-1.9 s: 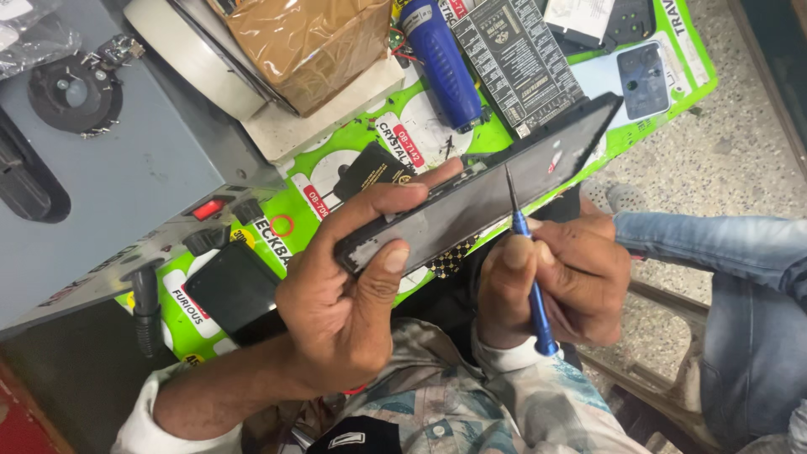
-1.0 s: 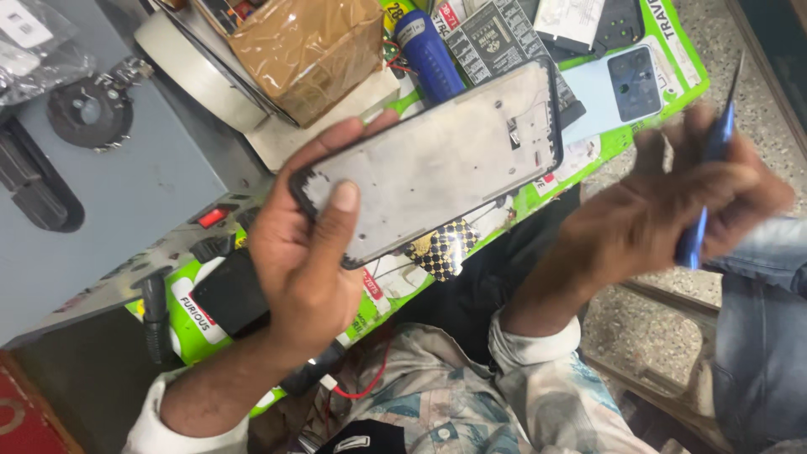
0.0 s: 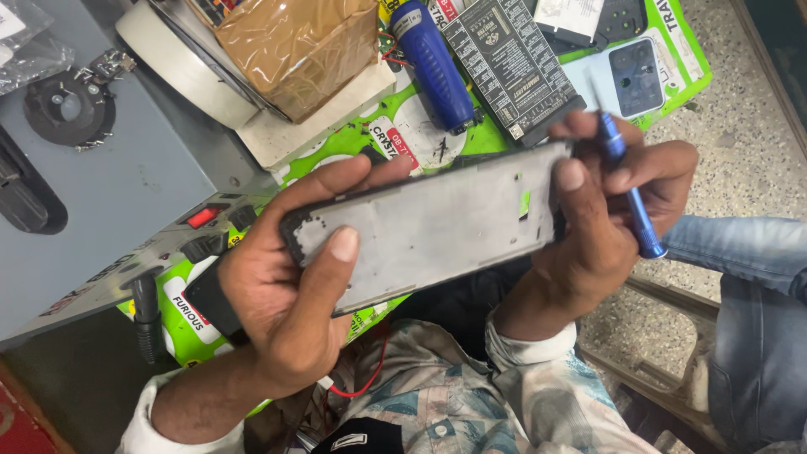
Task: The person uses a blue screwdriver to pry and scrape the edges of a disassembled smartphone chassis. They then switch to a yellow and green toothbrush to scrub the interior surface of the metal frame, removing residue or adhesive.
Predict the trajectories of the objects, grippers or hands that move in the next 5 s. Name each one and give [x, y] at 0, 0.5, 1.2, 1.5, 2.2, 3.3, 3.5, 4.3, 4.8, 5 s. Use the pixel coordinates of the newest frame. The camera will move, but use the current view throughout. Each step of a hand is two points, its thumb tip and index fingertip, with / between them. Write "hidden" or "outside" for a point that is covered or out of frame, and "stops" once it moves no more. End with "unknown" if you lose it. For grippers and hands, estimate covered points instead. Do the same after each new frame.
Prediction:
silver smartphone chassis with black rim: [431, 227] [422, 261] [425, 238] [417, 232] [427, 226] [442, 239] [459, 244] [438, 229] [438, 231] [427, 237]
blue precision screwdriver: [625, 174] [588, 185] [614, 181] [598, 176] [616, 183] [605, 190] [602, 202] [598, 189] [600, 191] [605, 199]
left hand: [345, 237]/[355, 175] [355, 258]/[379, 215] [338, 233]/[356, 186] [348, 234]/[361, 181] [346, 222]/[355, 162] [375, 265]/[387, 221] [404, 288]/[415, 251] [358, 228]/[375, 183] [358, 233]/[375, 187] [363, 225]/[377, 183]
right hand: [575, 169]/[623, 176] [519, 203]/[584, 178] [574, 176]/[607, 171] [534, 177]/[588, 172] [565, 182]/[610, 170] [553, 196]/[600, 196] [529, 226]/[596, 206] [516, 187]/[582, 176] [529, 180]/[583, 172] [521, 177]/[574, 178]

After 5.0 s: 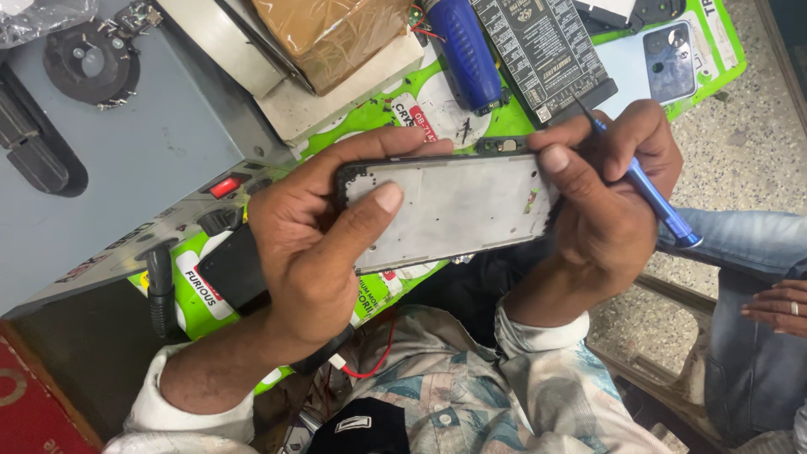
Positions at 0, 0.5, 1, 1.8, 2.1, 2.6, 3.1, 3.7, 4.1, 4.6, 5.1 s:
silver smartphone chassis with black rim: [454, 209] [451, 224] [454, 219] [455, 225] [452, 220] [458, 227] [470, 203] [452, 188] [450, 189] [433, 191] [438, 191]
blue precision screwdriver: [643, 183] [573, 201] [576, 197] [526, 200] [564, 192] [560, 192] [630, 214] [506, 265] [500, 262] [489, 260] [494, 271]
left hand: [395, 190]/[410, 147] [428, 217]/[451, 168] [429, 208]/[446, 162] [440, 215]/[457, 172] [434, 201]/[448, 170] [441, 207]/[448, 160] [439, 189]/[444, 140] [438, 207]/[432, 141] [436, 208]/[423, 149] [440, 218]/[424, 137] [440, 227]/[432, 151]
right hand: [555, 155]/[610, 159] [470, 190]/[549, 182] [487, 178]/[536, 182] [439, 189]/[508, 181] [478, 165]/[524, 178] [460, 182]/[523, 186] [607, 162]/[623, 155] [454, 189]/[509, 241] [449, 184]/[496, 240] [444, 187]/[484, 241] [448, 196]/[485, 251]

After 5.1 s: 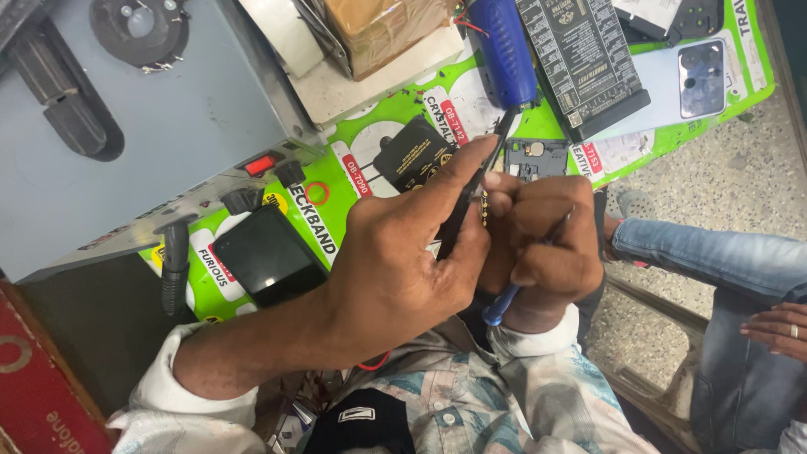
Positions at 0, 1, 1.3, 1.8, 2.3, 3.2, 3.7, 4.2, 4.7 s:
silver smartphone chassis with black rim: [480, 184] [520, 228] [513, 229] [509, 232] [508, 221] [511, 231] [518, 247] [514, 243] [513, 243]
blue precision screwdriver: [527, 269] [697, 277] [602, 258] [595, 252] [615, 251] [586, 294] [607, 296] [600, 293] [599, 281]
left hand: [479, 219]/[484, 141] [491, 223]/[510, 168] [494, 227]/[512, 167] [500, 237]/[516, 173] [498, 238]/[513, 171] [500, 259]/[518, 189] [502, 259]/[524, 197] [500, 249]/[523, 193] [501, 248]/[517, 193]
right hand: [485, 191]/[520, 248] [707, 249]/[695, 219] [542, 227]/[585, 217] [538, 229]/[579, 214] [536, 233]/[588, 220] [507, 266]/[560, 258] [546, 246]/[591, 251] [570, 260]/[583, 246] [558, 247]/[565, 233]

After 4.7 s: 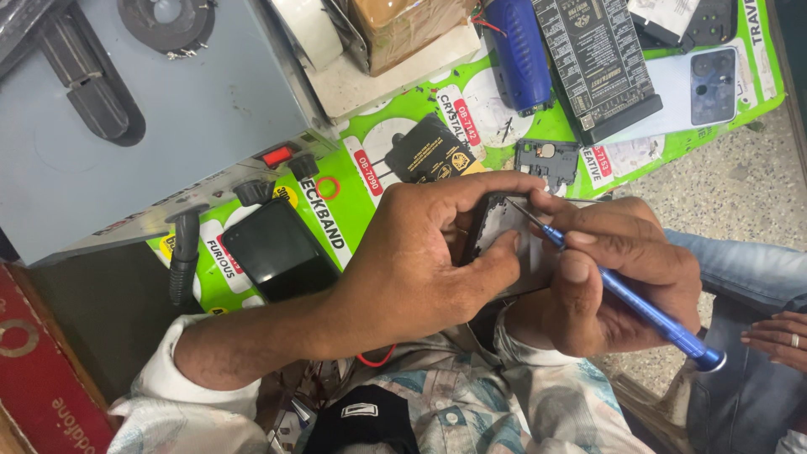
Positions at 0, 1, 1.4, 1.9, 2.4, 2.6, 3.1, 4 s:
silver smartphone chassis with black rim: [530, 242] [532, 232] [543, 240] [569, 232] [488, 218] [477, 247] [478, 296] [476, 294]
blue precision screwdriver: [614, 282] [597, 299] [666, 300] [772, 240] [704, 272] [677, 301] [573, 309] [558, 318]
left hand: [518, 247]/[535, 193] [521, 236]/[534, 183] [516, 246]/[548, 185] [508, 229]/[541, 169] [475, 206]/[497, 96] [461, 232]/[519, 133] [475, 278]/[545, 208] [477, 278]/[541, 202]
right hand: [574, 248]/[582, 234] [557, 250]/[570, 238] [644, 280]/[643, 261] outside/[778, 217] [724, 267]/[681, 242] [660, 279]/[683, 256] [535, 282]/[567, 276] [525, 280]/[560, 290]

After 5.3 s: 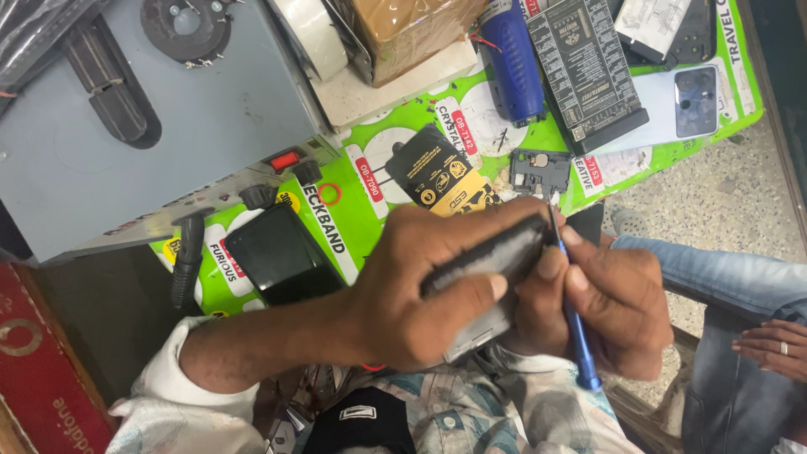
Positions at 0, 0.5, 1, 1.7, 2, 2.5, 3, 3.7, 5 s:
silver smartphone chassis with black rim: [482, 288] [485, 290] [481, 293] [478, 296] [480, 292] [478, 297] [480, 280] [380, 189] [391, 228]
blue precision screwdriver: [574, 305] [587, 312] [572, 314] [569, 323] [578, 311] [566, 318] [592, 300] [563, 127] hidden
left hand: [484, 273]/[541, 205] [479, 275]/[540, 216] [480, 273]/[536, 212] [472, 281]/[536, 220] [477, 277]/[535, 214] [477, 278]/[536, 209] [516, 244]/[508, 203] [213, 63]/[346, 135] [356, 84]/[438, 121]
right hand: [549, 253]/[569, 277] [562, 277]/[588, 282] [537, 274]/[570, 286] [522, 274]/[559, 288] [533, 265]/[563, 275] [536, 272]/[563, 281] [584, 270]/[612, 278] [521, 137]/[536, 119] outside

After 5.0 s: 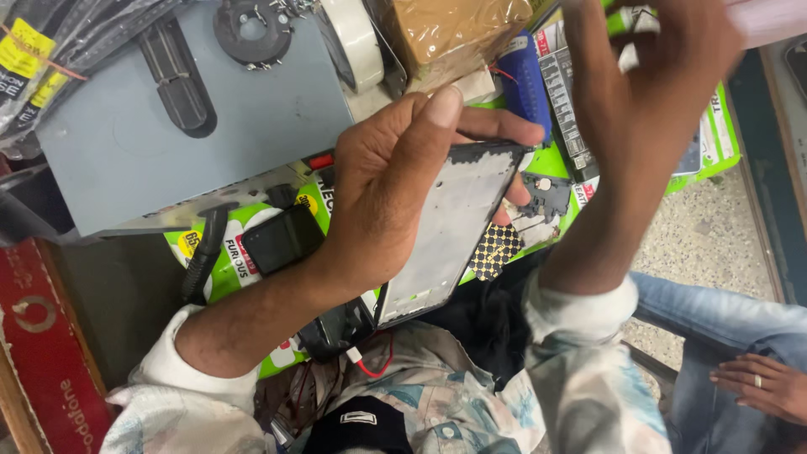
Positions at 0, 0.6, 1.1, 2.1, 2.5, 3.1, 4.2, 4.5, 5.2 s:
silver smartphone chassis with black rim: [444, 233] [440, 234] [438, 246] [433, 266] [442, 260] [451, 264] [447, 262] [441, 262] [453, 266]
yellow and green toothbrush: hidden hidden outside [578, 219] [605, 244] [584, 257] [576, 273] [543, 280] [660, 198]
left hand: [439, 105]/[492, 144] [423, 104]/[487, 141] [418, 110]/[485, 126] [429, 131]/[487, 178] [433, 125]/[502, 160] [437, 130]/[507, 177] [393, 106]/[475, 173] [386, 109]/[462, 192] [401, 97]/[489, 190]
right hand: [583, 27]/[602, 21] [561, 18]/[573, 26] [676, 31]/[663, 48] [621, 223]/[625, 208] [671, 242]/[670, 243] [660, 259]/[671, 265] [630, 279]/[646, 288] [597, 292]/[613, 295] [694, 236]/[685, 238]

